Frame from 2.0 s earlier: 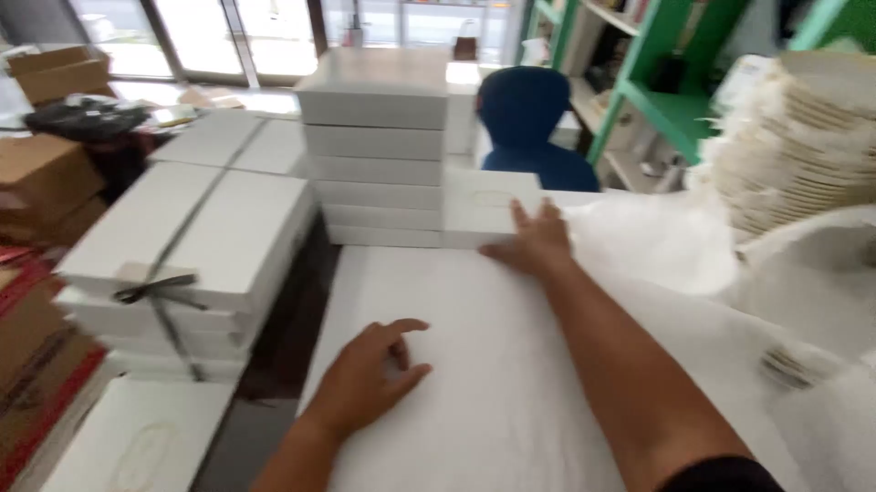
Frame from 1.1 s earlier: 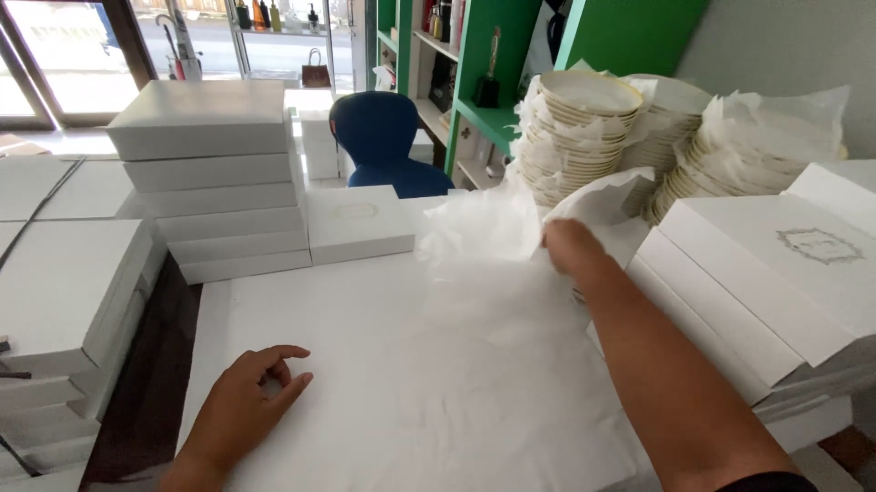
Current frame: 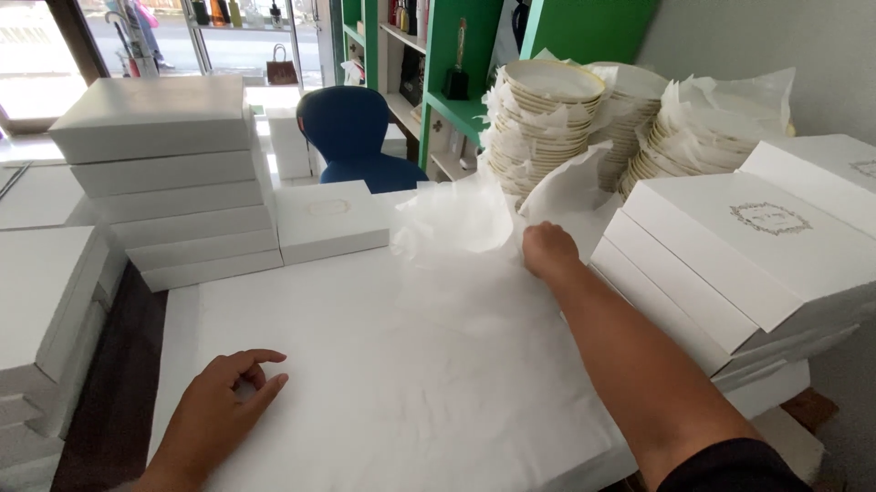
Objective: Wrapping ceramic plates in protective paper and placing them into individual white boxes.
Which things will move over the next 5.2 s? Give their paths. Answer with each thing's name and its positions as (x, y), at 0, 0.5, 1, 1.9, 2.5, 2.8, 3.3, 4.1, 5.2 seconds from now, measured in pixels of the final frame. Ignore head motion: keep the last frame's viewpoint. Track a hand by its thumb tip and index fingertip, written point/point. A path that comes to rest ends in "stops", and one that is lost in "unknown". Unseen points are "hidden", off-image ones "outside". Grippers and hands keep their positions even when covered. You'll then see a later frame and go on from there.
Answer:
yellow-rimmed ceramic plate: hidden hidden hidden hidden (556, 201) (531, 178) (398, 335) (360, 426) (366, 419)
left hand: (277, 380)/(286, 365) (278, 380)/(285, 363) (279, 377)/(286, 362) (279, 377)/(286, 367) (277, 374)/(286, 364) (277, 374)/(289, 364) (261, 360)/(290, 360) (296, 383)/(302, 385) (298, 378)/(265, 409)
right hand: (541, 257)/(535, 253) (538, 240)/(539, 231) (538, 258)/(532, 248) (539, 262)/(532, 262) (548, 201)/(554, 216) (533, 175)/(555, 199) (417, 406)/(377, 383) (405, 365)/(399, 369) (399, 358)/(411, 361)

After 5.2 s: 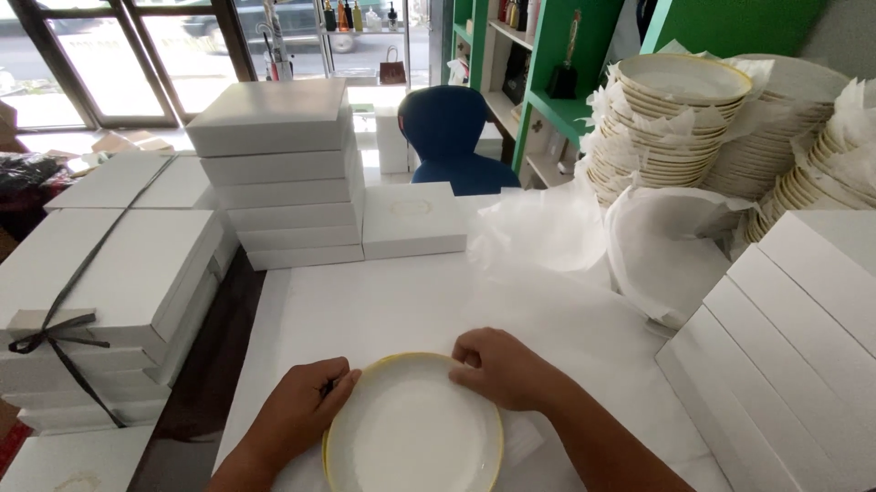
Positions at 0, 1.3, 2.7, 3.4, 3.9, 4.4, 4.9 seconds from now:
yellow-rimmed ceramic plate: (413, 429) (503, 291) stops
thin white protective sheet: hidden (404, 432) (407, 398) (405, 437) (418, 451) stops
left hand: (356, 374)/(323, 398) (323, 354)/(322, 389) (302, 402)/(349, 395) (330, 385)/(306, 393) (346, 432)/(334, 343) (336, 375)/(343, 386) (346, 368)/(350, 373)
right hand: (455, 374)/(467, 380) (553, 302)/(555, 322) (501, 398)/(499, 416) (463, 397)/(491, 396) (483, 362)/(505, 379) (504, 335)/(497, 332) (503, 333)/(493, 330)

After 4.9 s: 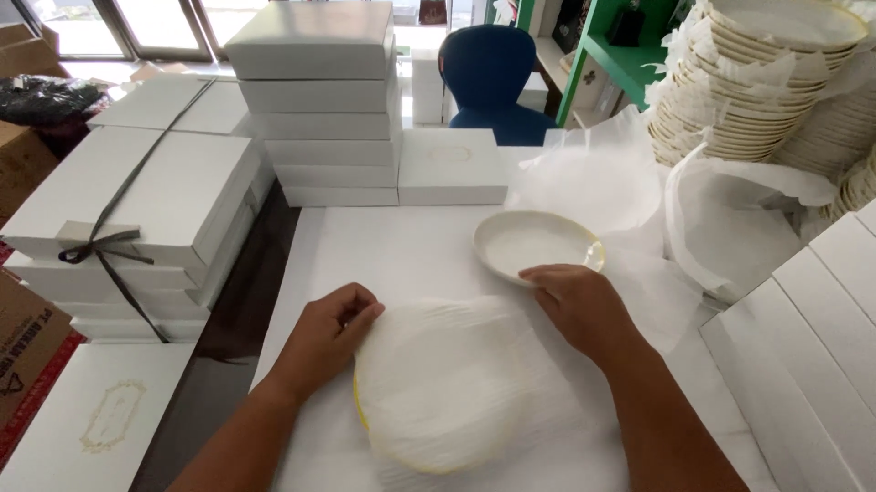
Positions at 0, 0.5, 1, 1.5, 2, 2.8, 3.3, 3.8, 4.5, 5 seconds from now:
yellow-rimmed ceramic plate: (538, 249) (537, 255) (537, 255) (537, 255) (537, 257) (449, 361) (439, 383) (437, 388) (453, 378) (452, 372)
thin white protective sheet: (449, 390) (452, 392) (433, 396) (454, 393) (443, 394) (374, 466) stops
left hand: (375, 308)/(378, 314) (374, 306)/(374, 307) (386, 324)/(373, 324) (371, 308)/(368, 310) (368, 311)/(366, 315) (378, 307)/(369, 324) (379, 309)/(369, 324) (383, 314)/(339, 336) (362, 300)/(322, 326) outside
right hand: (538, 290)/(527, 286) (514, 280)/(494, 306) (465, 349)/(478, 344) (516, 307)/(521, 311) (532, 310)/(523, 278) (474, 438)/(439, 417) (462, 448)/(432, 435) (508, 317)/(547, 354) (508, 315)/(523, 355) (523, 295)/(530, 326)

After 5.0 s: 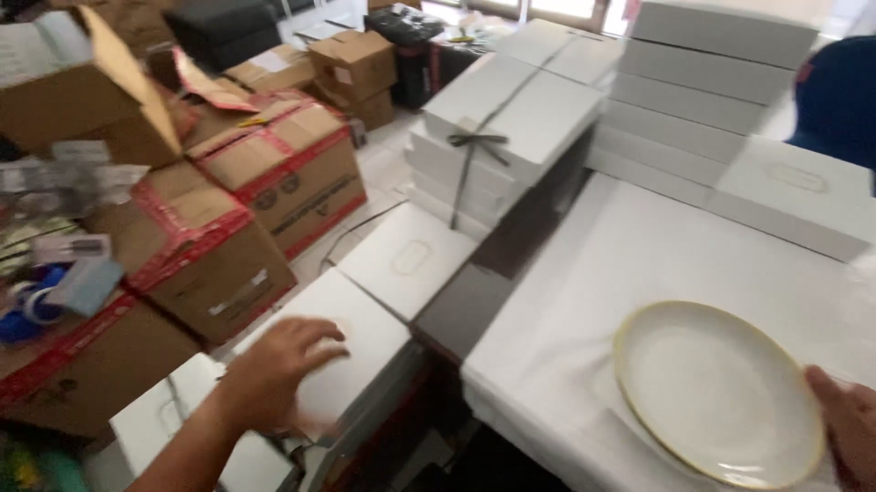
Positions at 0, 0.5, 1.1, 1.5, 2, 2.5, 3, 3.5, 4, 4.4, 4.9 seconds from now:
white box with gold emblem: (335, 344) (301, 353) (492, 183) (853, 183) (798, 269) (778, 266) (765, 264) (774, 244) (797, 268) (794, 258) (781, 251)
left hand: (348, 418)/(350, 355) (300, 436)/(295, 380) (407, 240)/(356, 186) (774, 195)/(751, 148) (762, 283)/(737, 215) (769, 310)/(731, 228) (738, 309)/(710, 225) (729, 234)/(718, 214) (721, 208)/(726, 223) (713, 203)/(693, 243) (693, 188)/(680, 229)

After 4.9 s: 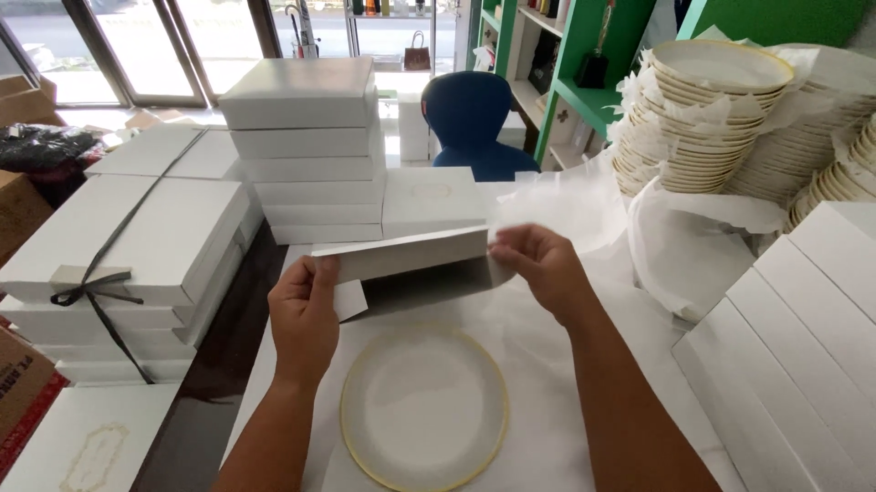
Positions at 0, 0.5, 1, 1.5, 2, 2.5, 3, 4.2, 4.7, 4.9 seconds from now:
yellow-rimmed ceramic plate: (424, 407) (424, 407) (424, 407) (424, 407) (449, 408) (459, 392) (463, 389) (525, 349) (494, 321) (480, 308)
thin white protective sheet: hidden hidden hidden hidden (541, 447) (480, 485) (488, 484) (594, 323) (515, 309) (477, 302)
white box with gold emblem: (411, 273) (413, 271) (425, 268) (422, 277) (428, 250) (428, 260) (429, 262) (478, 289) (480, 296) (485, 307)
left hand: (322, 256)/(336, 292) (390, 299)/(332, 255) (329, 292)/(324, 266) (348, 300)/(376, 269) (360, 294)/(378, 257) (361, 297)/(382, 260) (368, 306)/(384, 277) (452, 402)/(493, 355) (500, 432)/(508, 381) (473, 390)/(492, 344)
right hand: (495, 252)/(495, 238) (476, 247)/(480, 243) (502, 237)/(498, 239) (501, 295)/(538, 307) (513, 374)/(500, 382) (523, 389)/(561, 428) (524, 411)/(515, 403) (556, 343)/(552, 336) (524, 336)/(518, 328) (534, 323)/(527, 315)

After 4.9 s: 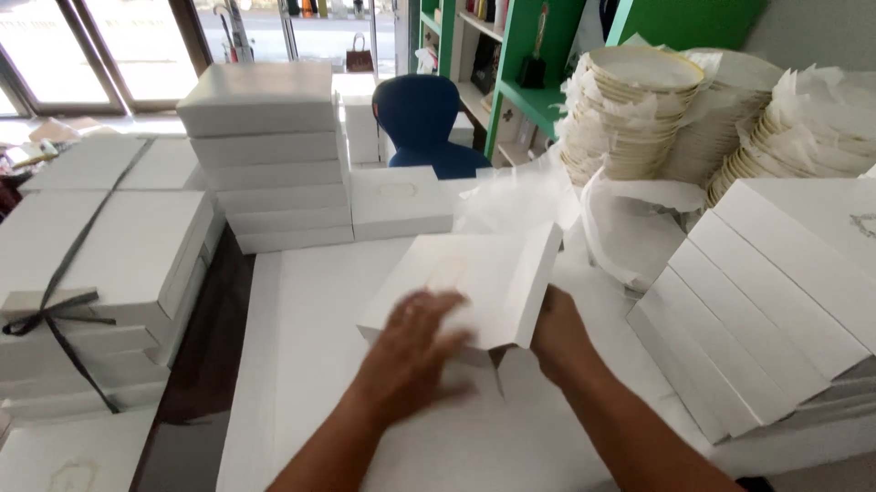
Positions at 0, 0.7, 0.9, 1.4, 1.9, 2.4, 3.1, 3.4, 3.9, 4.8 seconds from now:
yellow-rimmed ceramic plate: (464, 294) (425, 263) (424, 262) (424, 272) (429, 276) hidden hidden hidden hidden hidden
thin white protective sheet: (461, 288) (361, 278) (351, 272) (351, 278) hidden hidden hidden hidden hidden hidden
white box with gold emblem: (465, 294) (433, 275) (427, 303) (425, 305) (429, 306) (437, 308) (435, 310) (436, 308) (432, 313) (442, 314)
left hand: (461, 372)/(477, 326) (397, 330)/(374, 320) (400, 330)/(372, 310) (378, 318)/(300, 259) (348, 303)/(350, 288) (346, 306)/(353, 291) (348, 293)/(355, 294) (377, 322)/(361, 305) (405, 318)/(399, 304) (395, 302)/(389, 304)
right hand: (512, 303)/(503, 298) (496, 300)/(533, 231) (466, 303)/(484, 261) (466, 298)/(523, 237) (492, 280)/(525, 234) (521, 289)/(523, 272) (524, 282)/(523, 274) (523, 296)/(512, 278) (476, 308)/(482, 295) (514, 283)/(520, 285)

